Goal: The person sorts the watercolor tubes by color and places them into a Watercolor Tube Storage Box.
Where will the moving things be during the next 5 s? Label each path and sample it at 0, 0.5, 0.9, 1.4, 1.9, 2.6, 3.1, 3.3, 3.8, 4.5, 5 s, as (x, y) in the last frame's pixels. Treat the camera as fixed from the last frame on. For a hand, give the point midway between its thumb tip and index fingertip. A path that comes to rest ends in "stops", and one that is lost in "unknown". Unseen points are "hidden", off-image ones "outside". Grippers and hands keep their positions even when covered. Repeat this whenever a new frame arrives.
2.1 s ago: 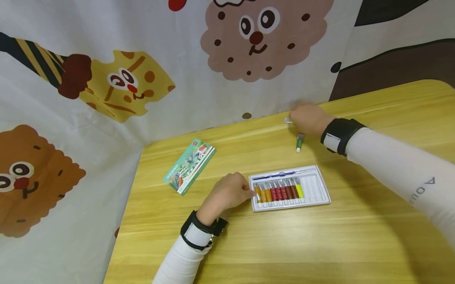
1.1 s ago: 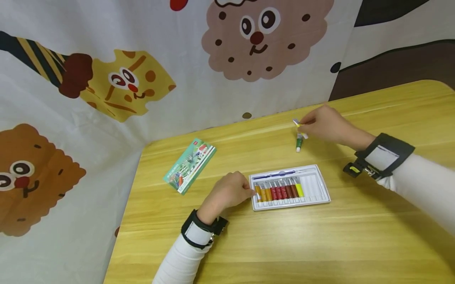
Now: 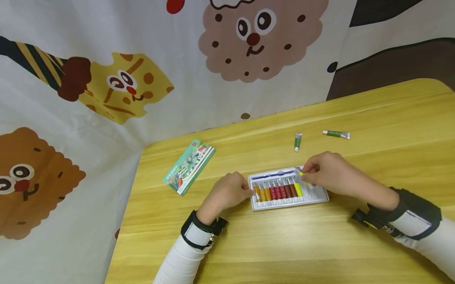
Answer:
yellow paint tube: (303, 176) (304, 187) stops
green paint tube: (336, 134) (336, 134) (336, 134) (336, 134) (336, 134) (336, 134) (336, 134) (335, 134) (332, 134) (333, 143) (334, 146)
right hand: (304, 178) (304, 190) (304, 190) (309, 194) (310, 194) (309, 195) (312, 167) (324, 144) (336, 143) (342, 146) (340, 144)

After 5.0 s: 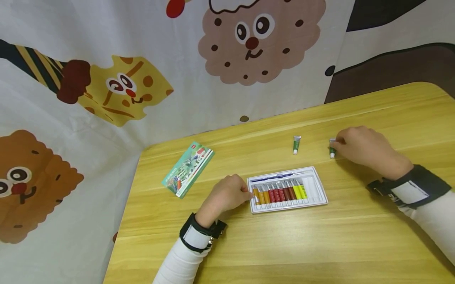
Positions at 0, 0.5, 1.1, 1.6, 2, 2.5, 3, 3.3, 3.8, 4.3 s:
green paint tube: (332, 148) (334, 151) (338, 154) (325, 156) (313, 173) (309, 189) stops
right hand: (338, 147) (340, 156) (344, 160) (328, 161) (315, 179) (308, 194) (309, 191) (312, 197) stops

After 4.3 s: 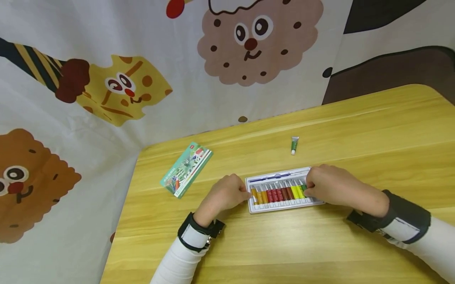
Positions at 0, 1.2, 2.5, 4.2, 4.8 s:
green paint tube: (294, 145) (294, 145) (308, 175) (312, 190) (312, 190)
right hand: (309, 197) (297, 146) (309, 179) (316, 191) (317, 194)

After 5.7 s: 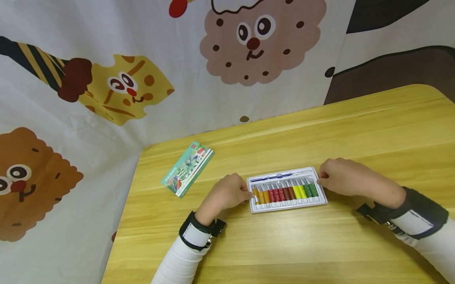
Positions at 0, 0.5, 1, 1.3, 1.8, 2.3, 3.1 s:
yellow paint tube: (302, 192) (302, 192) (302, 192) (302, 192) (302, 192) (306, 189) (319, 181)
green paint tube: (308, 191) (308, 191) (308, 191) (308, 191) (308, 191) (312, 189) (325, 179)
green paint tube: (314, 190) (314, 190) (314, 190) (314, 190) (314, 190) (318, 188) (330, 178)
white paint tray: (287, 190) (287, 190) (287, 190) (287, 190) (288, 189) (291, 188) (303, 181)
left hand: (251, 200) (252, 199) (252, 199) (251, 198) (237, 182) (196, 162) (191, 173)
right hand: (323, 186) (323, 185) (323, 185) (323, 187) (323, 186) (327, 184) (339, 173)

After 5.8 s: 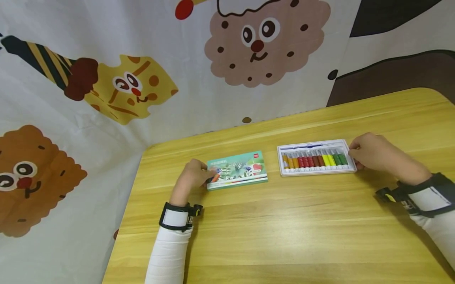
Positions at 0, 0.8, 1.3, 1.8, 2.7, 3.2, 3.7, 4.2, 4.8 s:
yellow paint tube: (331, 160) (326, 161) (325, 162) (325, 162) (321, 164) (320, 164) (318, 165) (316, 166) (311, 169)
green paint tube: (337, 159) (332, 161) (331, 161) (330, 161) (326, 164) (325, 164) (323, 164) (321, 166) (316, 168)
green paint tube: (343, 159) (337, 161) (336, 160) (336, 161) (331, 163) (330, 163) (329, 163) (326, 165) (322, 168)
white paint tray: (316, 158) (311, 159) (310, 160) (309, 161) (306, 163) (305, 163) (303, 163) (301, 165) (297, 168)
mint green illustrated box sleeve: (237, 170) (245, 169) (249, 168) (251, 169) (255, 169) (256, 169) (259, 169) (262, 169) (267, 171)
left hand: (215, 177) (223, 177) (225, 175) (228, 174) (230, 175) (231, 174) (232, 174) (234, 175) (238, 178)
right hand: (354, 153) (348, 155) (347, 154) (346, 153) (340, 156) (339, 156) (338, 157) (335, 158) (330, 161)

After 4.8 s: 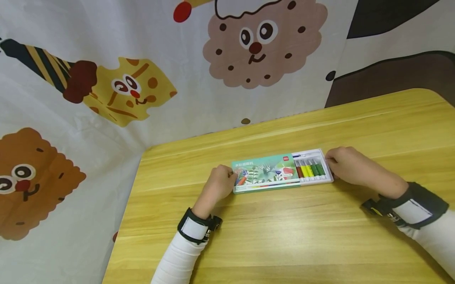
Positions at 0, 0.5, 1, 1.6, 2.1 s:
green paint tube: (315, 170) (310, 173) (307, 175) hidden hidden
green paint tube: (321, 169) (316, 172) (313, 174) hidden hidden
white paint tray: (296, 169) (291, 172) (288, 174) hidden hidden
mint green illustrated box sleeve: (265, 173) (269, 174) (273, 176) (279, 177) (280, 177)
left hand: (236, 179) (240, 181) (242, 183) (248, 187) (248, 188)
right hand: (329, 162) (324, 166) (320, 168) (314, 173) (313, 174)

